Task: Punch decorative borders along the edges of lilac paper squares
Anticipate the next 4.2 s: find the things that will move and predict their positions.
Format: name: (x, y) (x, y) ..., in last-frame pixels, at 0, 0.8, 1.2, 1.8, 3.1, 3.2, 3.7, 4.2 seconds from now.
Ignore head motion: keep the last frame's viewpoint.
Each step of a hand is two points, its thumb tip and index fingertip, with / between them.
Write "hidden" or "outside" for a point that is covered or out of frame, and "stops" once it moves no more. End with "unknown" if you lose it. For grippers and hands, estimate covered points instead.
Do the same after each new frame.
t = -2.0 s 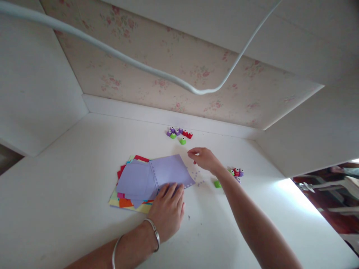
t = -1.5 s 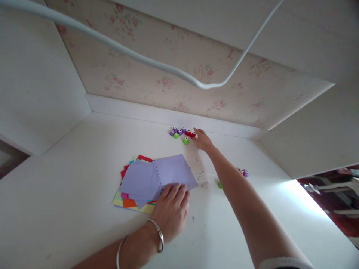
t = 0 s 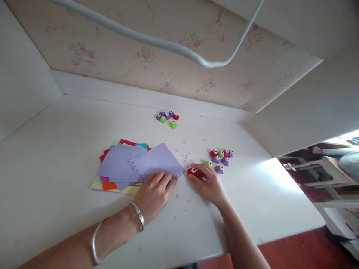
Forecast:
right hand: (191, 174)/(190, 168) (194, 175)/(191, 165) (198, 174)/(191, 165) (200, 176)/(193, 168) (192, 176)/(189, 169) stops

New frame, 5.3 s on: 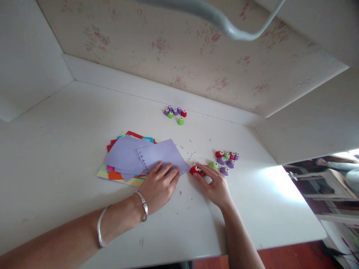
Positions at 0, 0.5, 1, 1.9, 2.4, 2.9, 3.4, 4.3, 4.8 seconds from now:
left hand: (175, 181)/(181, 175) (175, 181)/(181, 175) (175, 182)/(181, 176) (176, 182)/(181, 177) (176, 182)/(181, 177) (176, 183)/(181, 177) (179, 183)/(181, 179) (188, 226)/(187, 220) (186, 227)/(186, 222)
right hand: (197, 173)/(194, 164) (195, 173)/(192, 165) (192, 174)/(191, 165) (195, 173)/(190, 166) (196, 173)/(190, 166) (197, 175)/(190, 165) (202, 175)/(188, 168) stops

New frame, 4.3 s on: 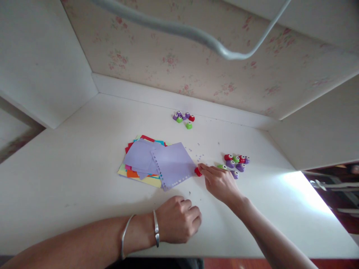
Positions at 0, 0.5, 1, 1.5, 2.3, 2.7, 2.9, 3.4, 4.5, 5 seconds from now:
lilac paper square with punched border: (174, 164) (174, 164) (174, 164) (174, 164) (173, 162) (174, 162) (174, 161) (176, 163) (176, 163) (181, 161)
red craft punch: (198, 171) (198, 171) (198, 172) (199, 171) (200, 172) (210, 172) (215, 175) (221, 173) (225, 170) (225, 170)
left hand: (197, 224)/(196, 218) (195, 224)/(195, 220) (194, 220)/(194, 216) (195, 216)/(195, 211) (197, 200)/(195, 185) (197, 200)/(196, 185) (197, 199)/(196, 186) (195, 197)/(196, 185) (194, 197)/(195, 180) (183, 181)/(191, 179)
right hand: (210, 174)/(197, 171) (210, 173)/(198, 170) (210, 172)/(199, 171) (210, 173)/(198, 171) (198, 175)/(197, 171) (210, 176)/(209, 168) (214, 179)/(213, 170) (219, 176)/(216, 168) (203, 186)/(198, 177) (210, 179)/(204, 177)

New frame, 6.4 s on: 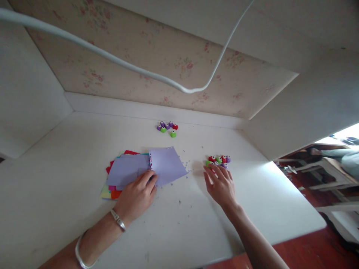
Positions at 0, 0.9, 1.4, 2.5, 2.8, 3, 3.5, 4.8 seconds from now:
lilac paper square with punched border: (167, 165) (168, 166) (170, 163) (170, 158) (171, 158) (173, 157) (173, 158) (169, 159)
green craft punch: (173, 134) (173, 136) (186, 170) (182, 178) stops
left hand: (153, 185)/(158, 178) (151, 184)/(160, 182) (160, 186)/(169, 183) (168, 182)/(174, 180) (169, 182)/(176, 180) (168, 182)/(176, 178) (169, 183)/(178, 180) (169, 183)/(178, 181)
right hand: (206, 174)/(203, 167) (172, 135)/(169, 129) (189, 173)/(186, 164) (186, 184)/(183, 176) stops

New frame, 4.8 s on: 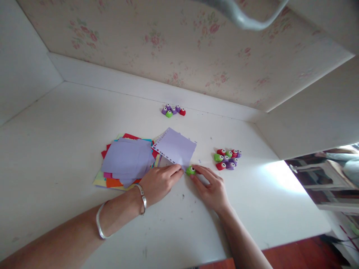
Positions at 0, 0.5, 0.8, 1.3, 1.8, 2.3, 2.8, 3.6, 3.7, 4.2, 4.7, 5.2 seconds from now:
lilac paper square with punched border: (175, 148) (174, 148) (174, 149) (174, 149) (176, 151) (178, 149) (182, 148) stops

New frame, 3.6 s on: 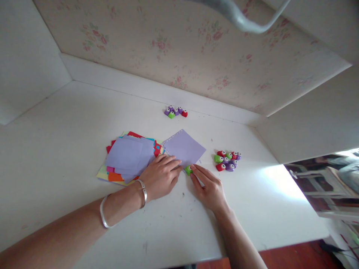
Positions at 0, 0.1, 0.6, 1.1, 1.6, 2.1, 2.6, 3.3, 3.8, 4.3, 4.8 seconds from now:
green craft punch: (189, 170) (189, 169) (189, 170) (188, 169) (188, 169) (188, 170) (187, 168) (187, 169) (189, 171) (201, 174) (212, 169)
right hand: (194, 176)/(189, 167) (195, 176)/(190, 166) (195, 175)/(190, 167) (194, 176)/(188, 167) (192, 176)/(188, 167) (191, 176)/(188, 168) (190, 172)/(187, 174) (191, 175)/(186, 173) (193, 177)/(192, 161) (204, 181)/(204, 168) (214, 172)/(213, 165)

